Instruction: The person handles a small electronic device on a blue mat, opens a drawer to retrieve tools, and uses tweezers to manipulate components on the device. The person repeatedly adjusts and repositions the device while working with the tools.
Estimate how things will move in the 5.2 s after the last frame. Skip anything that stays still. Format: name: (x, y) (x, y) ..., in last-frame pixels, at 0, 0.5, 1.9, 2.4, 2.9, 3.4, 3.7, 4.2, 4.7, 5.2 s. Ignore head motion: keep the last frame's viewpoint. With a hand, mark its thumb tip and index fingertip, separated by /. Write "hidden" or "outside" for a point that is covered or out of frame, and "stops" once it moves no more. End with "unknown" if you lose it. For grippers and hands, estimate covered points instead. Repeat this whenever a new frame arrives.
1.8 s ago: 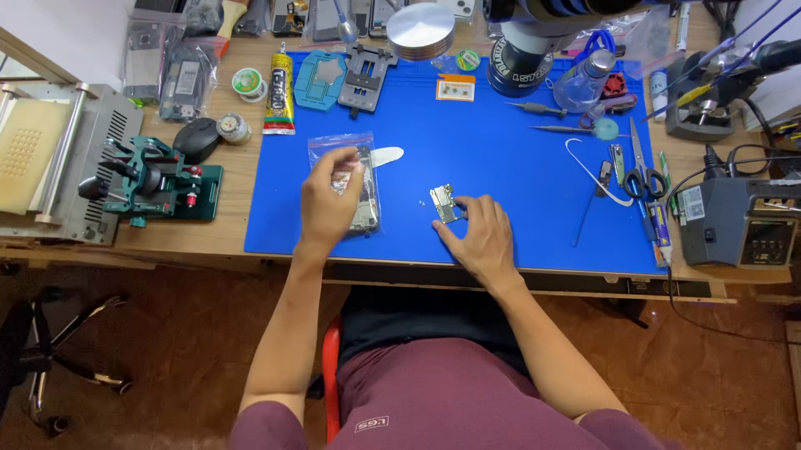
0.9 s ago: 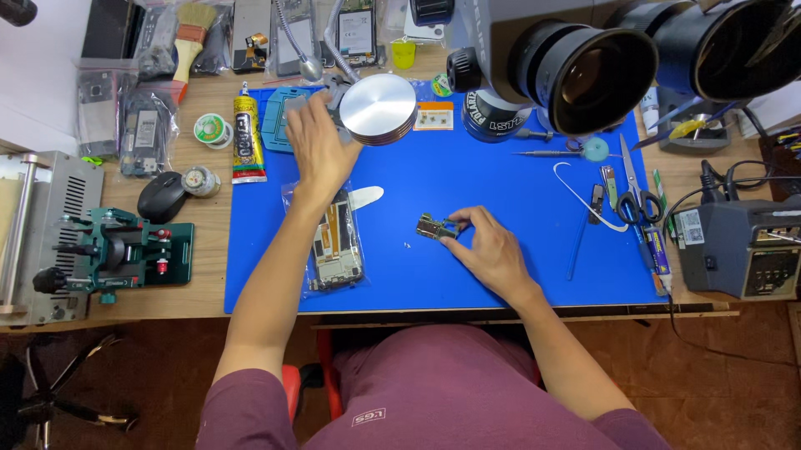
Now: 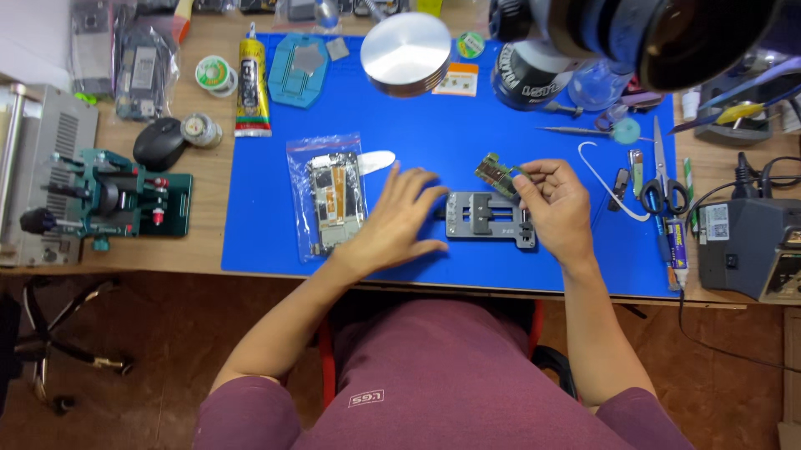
small green circuit board: (498, 175) (496, 173) (441, 166) (445, 165) (439, 158) (445, 181) (437, 174) (437, 168) stops
clear zip bag with copper-striped phone frame: (330, 198) (326, 191) (282, 184) stops
left hand: (444, 249)/(448, 189) (374, 229)/(377, 214) (358, 153)/(360, 151) (398, 154)/(407, 137) (418, 171)/(413, 145) (448, 195)/(443, 171) (444, 186)/(439, 166) (444, 182)/(437, 163) (446, 187)/(443, 161) (443, 184)/(444, 163)
right hand: (519, 177)/(526, 168) (515, 174)/(522, 166) (461, 168)/(464, 160) (465, 159)/(464, 150) (468, 164)/(469, 146) (460, 171)/(463, 154) (456, 181)/(455, 174) (454, 182)/(455, 175) (454, 173)/(452, 171) (451, 169)/(454, 172)

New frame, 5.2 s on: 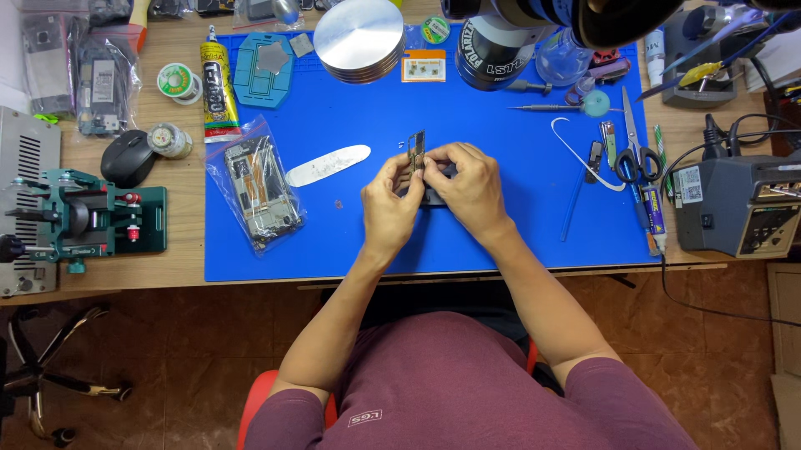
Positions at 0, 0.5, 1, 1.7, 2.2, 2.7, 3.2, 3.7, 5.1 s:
small green circuit board: (416, 151) (413, 151) (396, 146) (409, 156) (413, 155) (388, 152) (409, 152) (406, 153) (413, 161)
left hand: (419, 171)/(418, 151) (419, 173)/(414, 148) (405, 165)/(398, 142) (416, 181)/(410, 152) (413, 181)/(412, 154) (391, 166)/(389, 146) (389, 169)/(384, 150) (407, 162)/(409, 161) (405, 165)/(405, 167)
right hand: (426, 156)/(429, 158) (426, 156)/(426, 156) (415, 155)/(412, 148) (421, 156)/(426, 164) (424, 163)/(432, 167) (415, 166)/(416, 152) (428, 159)/(432, 157) (421, 167)/(424, 161) (427, 165)/(426, 162)

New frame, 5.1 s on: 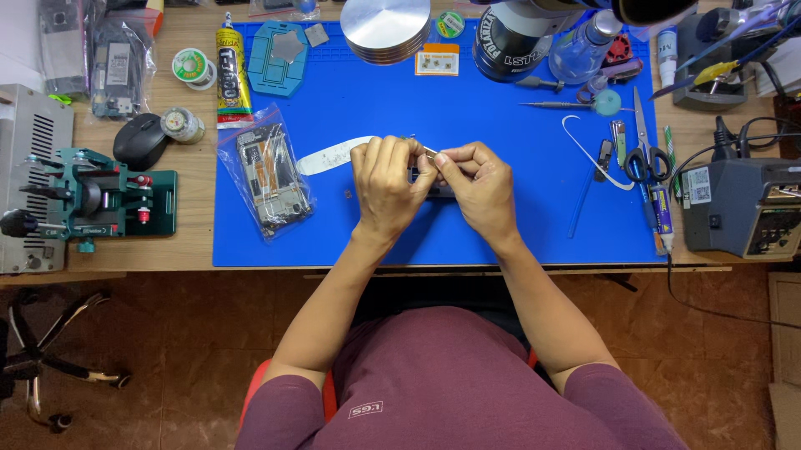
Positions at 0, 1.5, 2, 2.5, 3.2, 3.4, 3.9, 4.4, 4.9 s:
small green circuit board: (427, 151) (434, 144) (444, 143) (442, 141) (397, 142) (398, 141) (404, 148) (419, 153) (430, 150)
grey metal circuit board holder: (437, 184) (437, 184) (437, 184) (437, 184) (440, 176) (441, 175) (434, 167) (431, 176) (431, 176)
left hand: (419, 155)/(419, 157) (391, 134)/(392, 131) (377, 133)/(376, 141) (370, 141)/(370, 145) (350, 129)/(391, 113) (351, 129)/(392, 111) (367, 141)/(398, 118) (394, 160)/(409, 127) (402, 158)/(408, 127)
right hand: (440, 157)/(439, 153) (457, 149)/(456, 148) (466, 147)/(468, 139) (464, 149)/(466, 140) (446, 205)/(476, 145) (454, 205)/(470, 150) (422, 184)/(439, 139) (428, 175)/(438, 142) (437, 170)/(451, 137)

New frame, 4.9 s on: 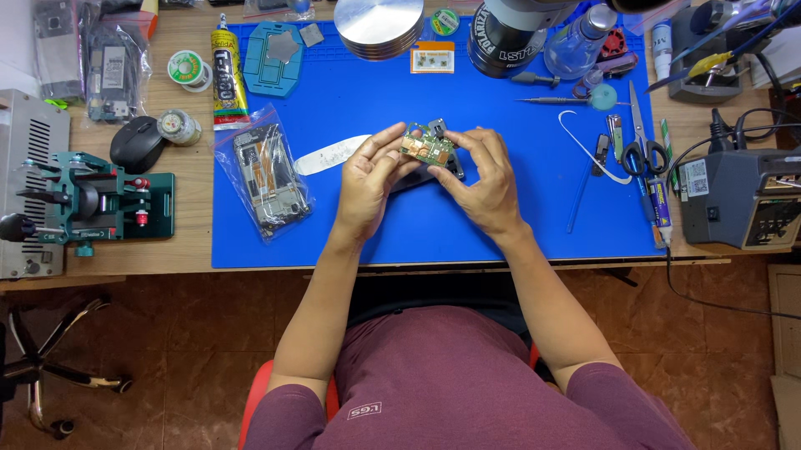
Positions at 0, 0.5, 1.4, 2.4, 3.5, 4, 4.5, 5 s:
left hand: (399, 155)/(403, 124) (408, 153)/(406, 135) (413, 158)/(398, 119) (423, 191)/(406, 133) (432, 176)/(410, 131) (421, 155)/(410, 133) (415, 154)/(411, 135) (431, 166)/(428, 144)
right hand: (433, 166)/(447, 133) (438, 157)/(449, 120) (444, 160)/(455, 125) (436, 172)/(449, 143) (442, 151)/(451, 119) (439, 149)/(446, 119) (447, 144)/(452, 115) (438, 161)/(443, 115)

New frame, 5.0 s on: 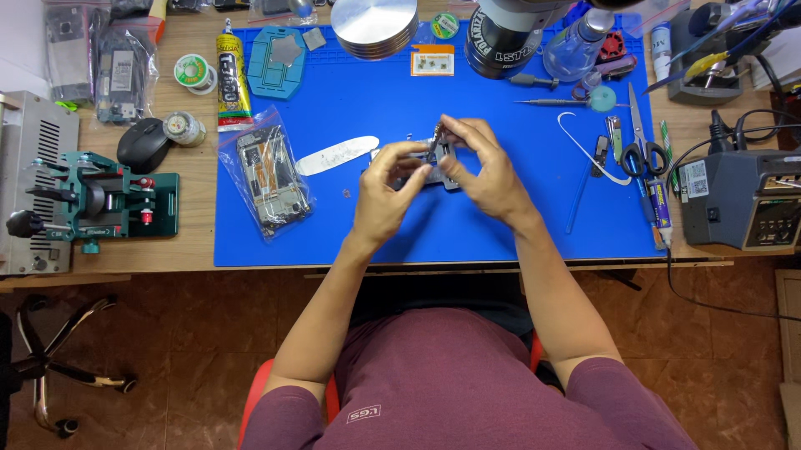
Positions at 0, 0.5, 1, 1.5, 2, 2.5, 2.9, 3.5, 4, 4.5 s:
small green circuit board: (437, 140) (437, 144) (437, 156) (432, 159) (432, 159) (435, 147) (448, 161) (418, 170) stops
grey metal circuit board holder: (424, 167) (424, 167) (424, 167) (424, 167) (424, 167) (426, 161) (448, 180) (434, 173) stops
left hand: (430, 167)/(427, 145) (428, 170)/(409, 132) (449, 187)/(427, 121) (432, 187)/(425, 120) (436, 192)/(424, 121) (428, 210)/(407, 151) (414, 201)/(417, 181) (418, 205)/(407, 135) (414, 193)/(415, 130) (412, 192)/(413, 128)
right hand: (437, 161)/(442, 117) (461, 140)/(463, 114) (451, 161)/(456, 150) (471, 159)/(468, 152) (474, 167)/(469, 158) (467, 160)/(475, 150) (454, 171)/(486, 142) (454, 200)/(435, 135) (484, 169)/(480, 150) (483, 170)/(480, 164)

